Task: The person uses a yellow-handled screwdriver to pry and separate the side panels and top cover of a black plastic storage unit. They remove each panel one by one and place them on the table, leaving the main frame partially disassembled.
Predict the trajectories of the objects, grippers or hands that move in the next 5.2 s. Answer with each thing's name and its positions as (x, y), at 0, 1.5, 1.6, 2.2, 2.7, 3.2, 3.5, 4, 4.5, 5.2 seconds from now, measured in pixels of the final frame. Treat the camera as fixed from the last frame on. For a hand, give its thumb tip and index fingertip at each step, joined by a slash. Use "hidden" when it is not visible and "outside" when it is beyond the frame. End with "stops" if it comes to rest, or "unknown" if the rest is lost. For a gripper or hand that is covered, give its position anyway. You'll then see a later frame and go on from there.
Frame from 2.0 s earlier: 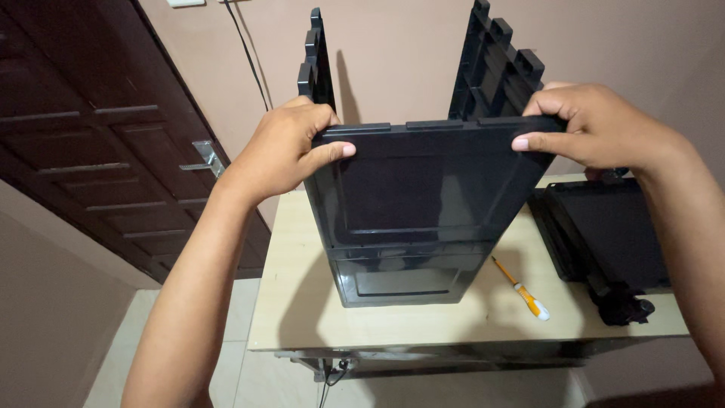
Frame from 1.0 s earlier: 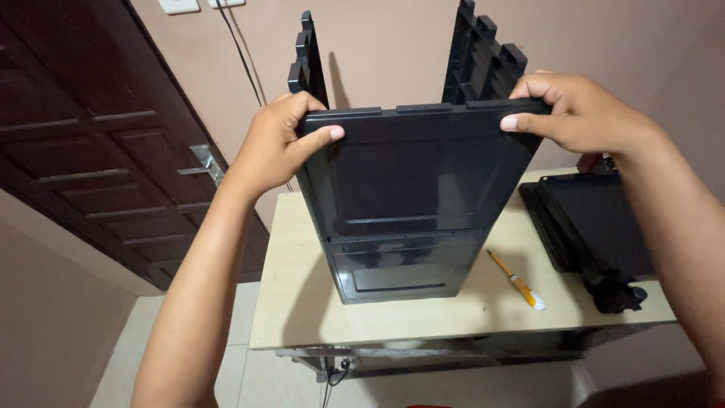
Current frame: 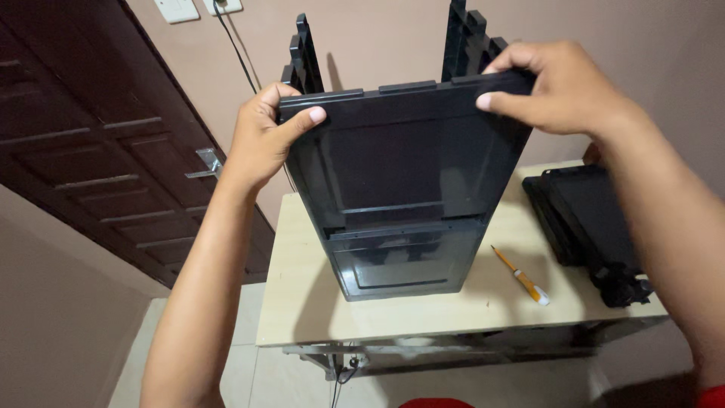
black plastic flat panel: (403, 162) (401, 80) (405, 77) (395, 22) outside (455, 6) (575, 37) outside (665, 233) (656, 230)
left hand: (320, 112)/(307, 110) (293, 92)/(299, 71) (294, 88)/(300, 70) (264, 38)/(269, 15) (263, 47)/(280, 36) (273, 56)/(301, 53) (340, 112)/(362, 96) (411, 216)/(403, 198) (418, 280)/(404, 259) (413, 312)/(399, 293)
right hand: (486, 104)/(490, 84) (512, 12)/outside (509, 43)/(518, 6) outside outside (624, 11)/outside outside/(705, 67) outside (719, 272)/(722, 276) (695, 265)/(687, 267)

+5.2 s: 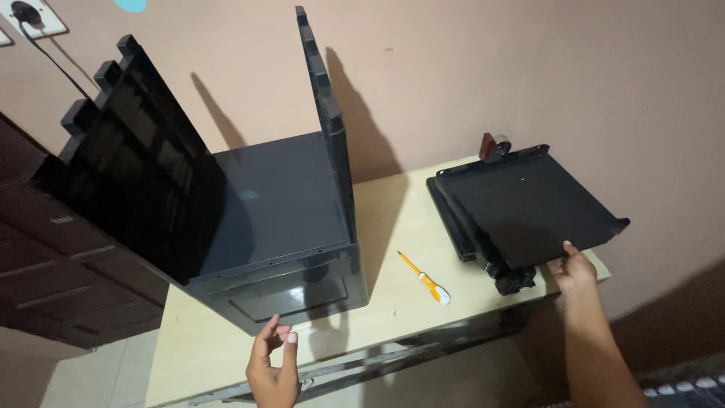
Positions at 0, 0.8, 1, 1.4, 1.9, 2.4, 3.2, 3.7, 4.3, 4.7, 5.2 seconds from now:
black plastic flat panel: (536, 206) (524, 215) stops
black plastic storage unit frame: (255, 213) (255, 213) (255, 213) (255, 213) (255, 213) (255, 213) (247, 228) (240, 221) (238, 224) (239, 217) (251, 213)
yellow-handled screwdriver: (425, 279) (425, 279) (425, 279) (401, 288) (394, 294) (383, 346) (354, 295) (340, 309) (326, 345) (396, 216) (379, 150)
left hand: (292, 335)/(277, 317) (302, 338)/(287, 318) (306, 338)/(291, 316) (264, 376)/(249, 351) (208, 407)/(194, 385) (229, 383)/(197, 356) (225, 313)/(161, 314) (203, 300)/(146, 290) (186, 274)/(151, 268) (224, 296)/(200, 289) (267, 284)/(229, 292)
right hand: (565, 236)/(560, 238) (544, 274)/(547, 278) (451, 289)/(461, 281) (401, 307)/(411, 288) (409, 297)/(413, 293) (390, 340)/(386, 342) (352, 300)/(352, 255) (333, 320)/(340, 266) (324, 353)/(323, 302) (388, 205)/(376, 191) (373, 145)/(355, 135)

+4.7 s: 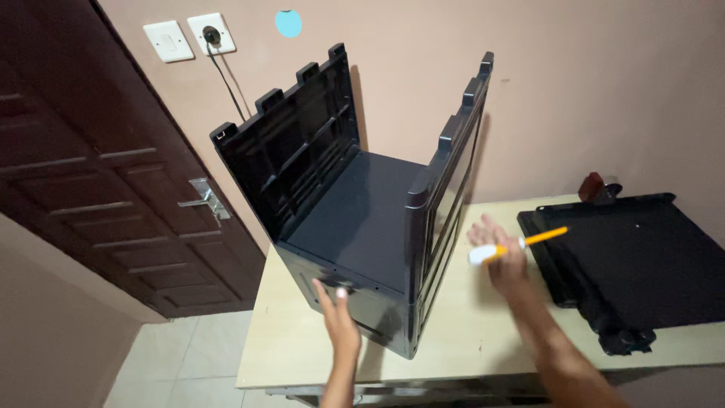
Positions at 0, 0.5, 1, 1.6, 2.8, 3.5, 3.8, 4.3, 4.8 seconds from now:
black plastic storage unit frame: (360, 221) (366, 219) (379, 217) (394, 218) (392, 219) (392, 222) stops
yellow-handled screwdriver: (515, 245) (499, 179) (515, 194) (528, 273) (525, 327) (330, 372) (316, 368) (306, 368) (302, 366)
left hand: (339, 290)/(314, 279) (381, 287)/(341, 288) (369, 290)/(323, 276) (308, 275)/(301, 241) (282, 257)/(276, 232) (290, 300)/(289, 271) (296, 304)/(300, 272) (297, 305)/(307, 270) (296, 294)/(308, 271)
right hand: (501, 233)/(483, 218) (489, 173)/(468, 162) (506, 187)/(477, 173) (518, 261)/(503, 231) (517, 301)/(518, 277) (340, 374)/(333, 367) (324, 369)/(319, 363) (318, 363)/(310, 360) (312, 359)/(307, 356)

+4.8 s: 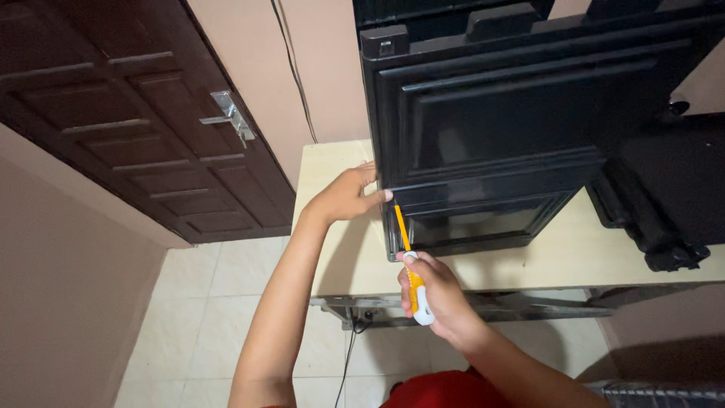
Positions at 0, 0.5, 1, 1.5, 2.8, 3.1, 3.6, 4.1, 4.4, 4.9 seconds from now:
black plastic storage unit frame: (478, 127) (481, 123) (483, 121) (482, 121) (483, 122) (484, 119) (485, 119) (480, 115) stops
left hand: (389, 196)/(399, 173) (386, 189)/(384, 173) (385, 185)/(380, 173) (387, 184)/(376, 175) (390, 181)/(368, 179) (391, 178)/(370, 176) (391, 178)/(375, 172) (387, 179)/(367, 177) (390, 177)/(371, 175) (390, 177)/(374, 174)
right hand: (411, 258)/(398, 257) (401, 264)/(389, 263) (404, 261)/(392, 261) (402, 256)/(393, 260) (405, 254)/(393, 255) (405, 249)/(393, 251) (404, 249)/(394, 253) (402, 252)/(391, 255) (402, 249)/(391, 252) (396, 247)/(392, 255)

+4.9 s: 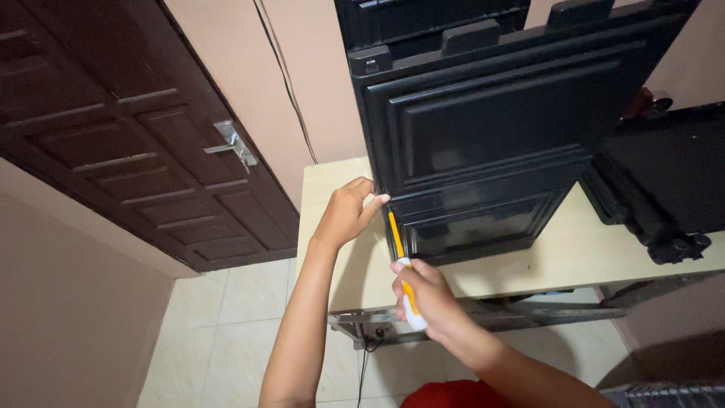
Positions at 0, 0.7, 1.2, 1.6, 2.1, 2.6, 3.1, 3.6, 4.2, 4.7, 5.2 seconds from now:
black plastic storage unit frame: (473, 131) (472, 137) (472, 140) (471, 140) (474, 137) (473, 135) (474, 133) (473, 134) (471, 135) (470, 132) (446, 150)
yellow-handled screwdriver: (404, 266) (412, 269) (413, 272) (409, 271) (414, 264) (406, 264) (416, 259) (418, 257) (417, 257) (425, 266) (474, 268)
left hand: (386, 198)/(371, 196) (382, 215)/(369, 194) (378, 217)/(383, 185) (379, 211)/(378, 186) (381, 207)/(367, 193) (383, 205)/(370, 190) (382, 206)/(372, 190) (381, 203)/(371, 187) (379, 202)/(369, 188) (378, 205)/(367, 191) (385, 222)/(355, 204)
right hand: (398, 266)/(395, 274) (405, 269)/(402, 277) (406, 271)/(404, 282) (401, 270)/(399, 278) (410, 263)/(400, 267) (401, 266)/(395, 264) (411, 261)/(404, 258) (412, 260)/(405, 258) (412, 257)/(402, 256) (423, 270)/(413, 272) (475, 271)/(460, 270)

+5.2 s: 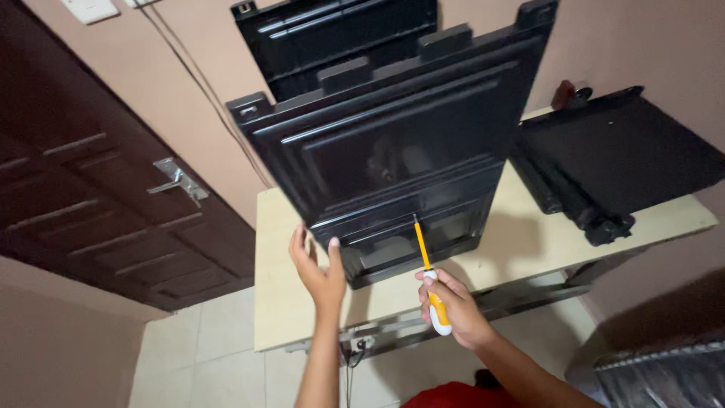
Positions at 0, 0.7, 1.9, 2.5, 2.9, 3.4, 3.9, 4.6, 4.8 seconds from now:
black plastic storage unit frame: (391, 161) (407, 146) (407, 153) (406, 157) stops
yellow-handled screwdriver: (429, 275) (498, 245) (518, 234) (520, 233) (525, 230) (528, 229) (524, 234) (512, 230) (510, 233)
left hand: (335, 243)/(303, 229) (502, 261)/(492, 242) (522, 247)/(511, 233) (525, 245)/(514, 232) (533, 240)/(522, 232) (536, 240)/(524, 229) (532, 245)/(519, 233) (519, 240)/(507, 229) (518, 241)/(506, 231)
right hand: (429, 279)/(417, 278) (513, 221)/(506, 206) (518, 164)/(505, 156) (516, 163)/(502, 161) (515, 161)/(500, 161) stops

